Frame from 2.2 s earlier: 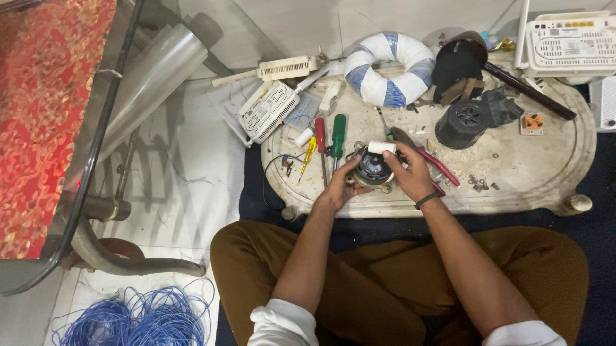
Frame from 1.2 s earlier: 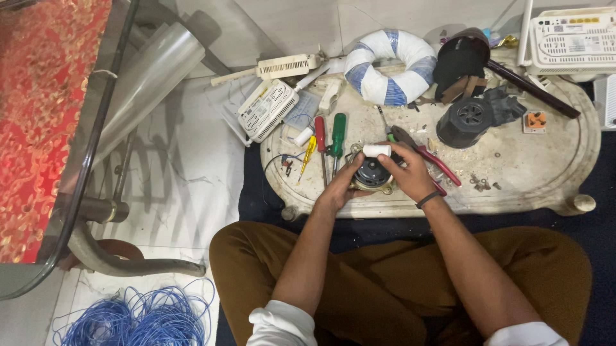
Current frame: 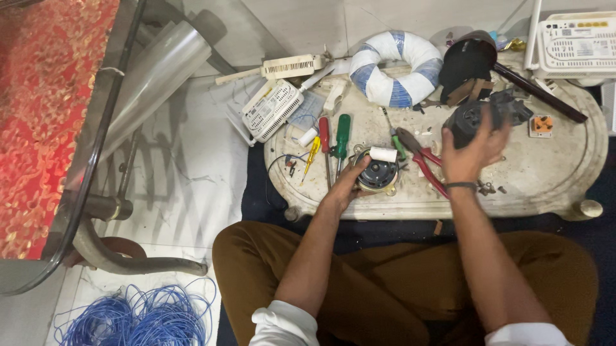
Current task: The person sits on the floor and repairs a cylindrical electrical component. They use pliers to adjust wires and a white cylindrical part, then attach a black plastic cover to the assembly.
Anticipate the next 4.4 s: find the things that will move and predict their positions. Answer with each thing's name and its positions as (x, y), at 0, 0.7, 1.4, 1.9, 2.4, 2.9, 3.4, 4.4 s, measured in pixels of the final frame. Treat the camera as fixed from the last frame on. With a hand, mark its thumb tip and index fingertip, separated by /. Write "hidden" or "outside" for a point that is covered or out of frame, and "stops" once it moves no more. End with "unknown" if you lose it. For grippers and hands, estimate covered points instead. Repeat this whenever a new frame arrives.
round electric motor with wired white capacitor: (377, 173) (378, 173) (365, 180) (366, 180) (362, 177) (366, 177) (374, 168) (366, 161)
black plastic cover: (469, 124) (402, 128) (374, 161) (375, 161) (374, 161) (383, 150) (452, 121) (463, 146)
left hand: (367, 158)/(367, 159) (364, 158)/(367, 159) (345, 149)/(370, 155) (347, 150)/(366, 155) (342, 148)/(369, 155) (348, 149)/(368, 154) (355, 157)/(365, 158) (349, 165)/(347, 151)
right hand: (442, 130)/(491, 103) (398, 162)/(432, 104) (378, 191)/(377, 141) (375, 191)/(378, 143) (375, 187)/(383, 138) (383, 180)/(405, 123) (443, 128)/(489, 114) (500, 138)/(515, 133)

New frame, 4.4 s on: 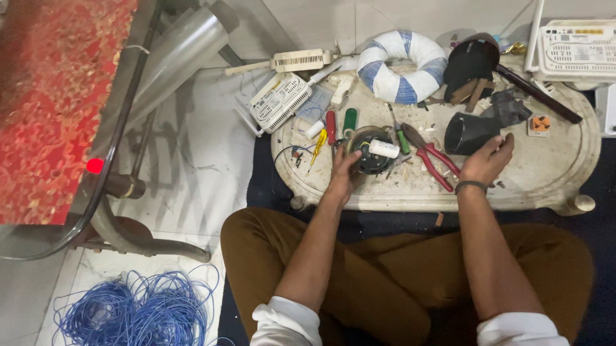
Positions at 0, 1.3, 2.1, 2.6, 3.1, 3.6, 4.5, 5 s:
round electric motor with wired white capacitor: (372, 152) (358, 149) (357, 146) (359, 149) (364, 150) (360, 148) (363, 151) (369, 156)
long thin metal bolt: (398, 163) (406, 152) (387, 161) (385, 166) (383, 166) (382, 162) stops
left hand: (357, 154)/(354, 142) (341, 147)/(349, 142) (345, 147)/(336, 143) (353, 149)/(339, 142) (362, 152)/(345, 142) (348, 148)/(340, 143) (356, 149)/(347, 146) (351, 147)/(363, 151)
right hand: (502, 132)/(515, 129) (411, 148)/(414, 139) (386, 168)/(384, 158) (383, 170)/(383, 163) (382, 170)/(387, 161) (386, 166)/(384, 158) (383, 167)/(381, 160) (383, 160)/(380, 161)

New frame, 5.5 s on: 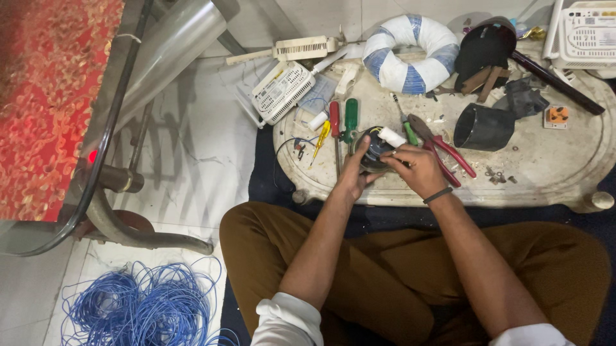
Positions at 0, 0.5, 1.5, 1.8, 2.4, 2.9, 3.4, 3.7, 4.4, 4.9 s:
round electric motor with wired white capacitor: (376, 149) (370, 138) (365, 138) (366, 137) (363, 137) (365, 135) (363, 139) (364, 140) (378, 144) (381, 149)
left hand: (365, 139)/(377, 146) (360, 139)/(355, 128) (353, 140)/(344, 131) (355, 139)/(347, 129) (355, 140)/(342, 134) (367, 142)/(350, 127) (334, 135)/(358, 129) (330, 137)/(357, 131) (348, 137)/(362, 130) (352, 136)/(376, 137)
right hand: (387, 162)/(383, 155) (390, 161)/(391, 152) (383, 162)/(383, 154) (385, 160)/(380, 151) (381, 158)/(385, 152) (387, 154)/(385, 149) (386, 160)/(384, 151) (390, 156)/(389, 149) (391, 160)/(389, 155) (374, 181)/(392, 130)

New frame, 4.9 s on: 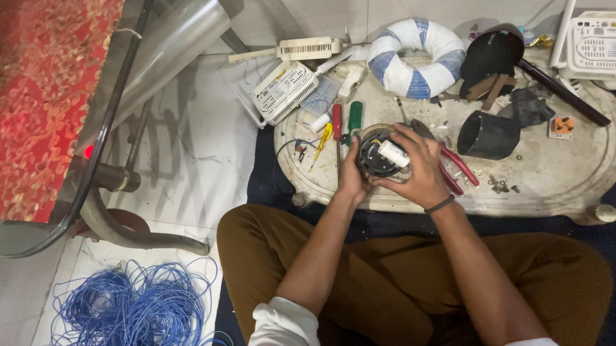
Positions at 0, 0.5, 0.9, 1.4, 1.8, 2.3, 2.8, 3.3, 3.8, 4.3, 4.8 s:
left hand: (353, 139)/(377, 140) (359, 142)/(371, 128) (362, 143)/(367, 127) (363, 144)/(369, 128) (363, 144)/(367, 126) (361, 143)/(370, 121) (363, 140)/(368, 124) stops
right hand: (374, 187)/(395, 135) (372, 182)/(406, 142) (367, 178)/(415, 142) (367, 175)/(420, 141) (365, 174)/(420, 142) (366, 175)/(411, 142) (365, 177)/(420, 143) (367, 178)/(421, 136) (374, 173)/(419, 124) (370, 172)/(419, 124) (368, 176)/(418, 125)

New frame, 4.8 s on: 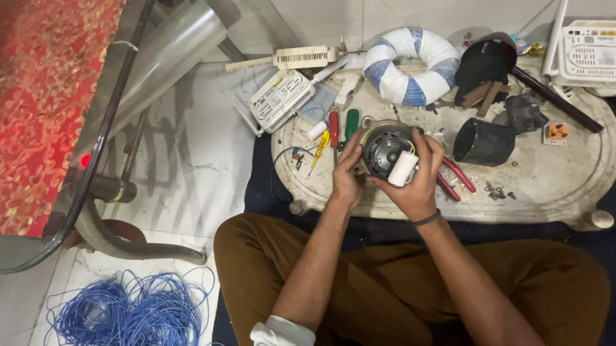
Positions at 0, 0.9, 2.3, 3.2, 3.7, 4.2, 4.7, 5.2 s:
round electric motor with wired white capacitor: (389, 152) (403, 154) (393, 152) stops
left hand: (358, 149)/(364, 129) (373, 186)/(377, 125) (393, 177)/(371, 122) (395, 179)/(372, 123) (394, 178)/(373, 124) (396, 179)/(373, 123) stops
right hand: (368, 181)/(417, 132) (382, 176)/(439, 138) (401, 179)/(418, 129) (402, 180)/(416, 127) (397, 185)/(418, 127) (397, 186)/(417, 124) (395, 189)/(418, 130) (394, 190)/(426, 129)

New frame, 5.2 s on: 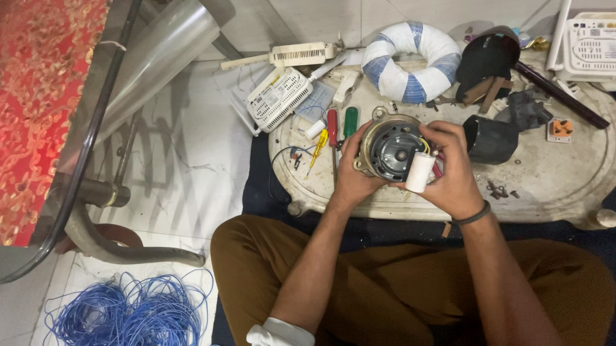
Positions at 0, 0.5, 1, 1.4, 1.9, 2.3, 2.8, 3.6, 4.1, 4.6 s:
round electric motor with wired white capacitor: (395, 150) (395, 150) (393, 152) (395, 151) (394, 151) (396, 151) (393, 154) (401, 161) (399, 157) (398, 155)
long thin metal bolt: hidden hidden hidden hidden hidden hidden hidden (448, 157) (422, 156) (407, 154)
left hand: (400, 179)/(369, 124) (398, 177)/(369, 124) (398, 175)/(369, 123) (397, 177)/(371, 124) (393, 176)/(367, 126) (398, 177)/(366, 128) (401, 181)/(371, 129) (415, 187)/(388, 135) (410, 181)/(380, 133) (410, 181)/(380, 133)
right hand: (393, 189)/(425, 127) (394, 189)/(422, 131) (394, 191)/(418, 130) (396, 190)/(423, 130) (395, 190)/(421, 130) (396, 191)/(423, 127) (394, 195)/(416, 125) (433, 156)/(418, 143) (406, 158)/(401, 146) (395, 163)/(403, 144)

